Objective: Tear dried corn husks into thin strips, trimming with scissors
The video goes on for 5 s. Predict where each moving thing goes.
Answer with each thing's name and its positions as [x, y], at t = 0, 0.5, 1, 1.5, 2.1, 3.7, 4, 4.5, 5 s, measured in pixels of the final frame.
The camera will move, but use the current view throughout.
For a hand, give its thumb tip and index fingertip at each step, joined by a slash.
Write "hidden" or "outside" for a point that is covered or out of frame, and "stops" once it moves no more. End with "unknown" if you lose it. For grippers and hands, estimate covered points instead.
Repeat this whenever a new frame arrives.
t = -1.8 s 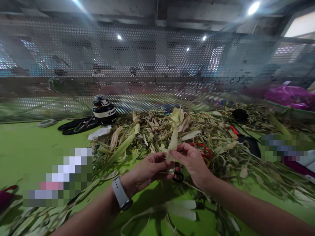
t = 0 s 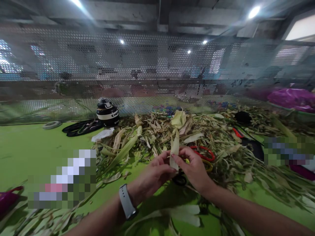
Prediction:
short pale corn husk piece: [175, 152] [170, 154] [166, 148] [162, 148] [164, 143] [164, 144] [164, 143] [178, 143] [179, 144]
long pale corn husk with thin tail: [179, 212] [179, 212] [179, 212] [190, 204] [170, 159] hidden hidden hidden hidden
left hand: [176, 170]/[178, 154] [172, 167]/[173, 151] [168, 160]/[168, 152] [165, 154]/[164, 150] [169, 156]/[168, 151] [166, 154]/[168, 152] [168, 155]/[169, 154] [176, 167]/[175, 168] [173, 159]/[175, 164]

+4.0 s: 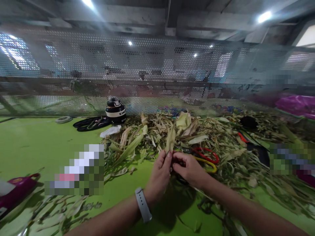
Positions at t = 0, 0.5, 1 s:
short pale corn husk piece: [170, 142] [184, 142] [184, 144]
left hand: [174, 153]/[175, 153] [181, 166]/[181, 167] [179, 158]/[180, 163]
right hand: [172, 164]/[172, 167] [179, 144]/[179, 150] [194, 131]/[192, 137]

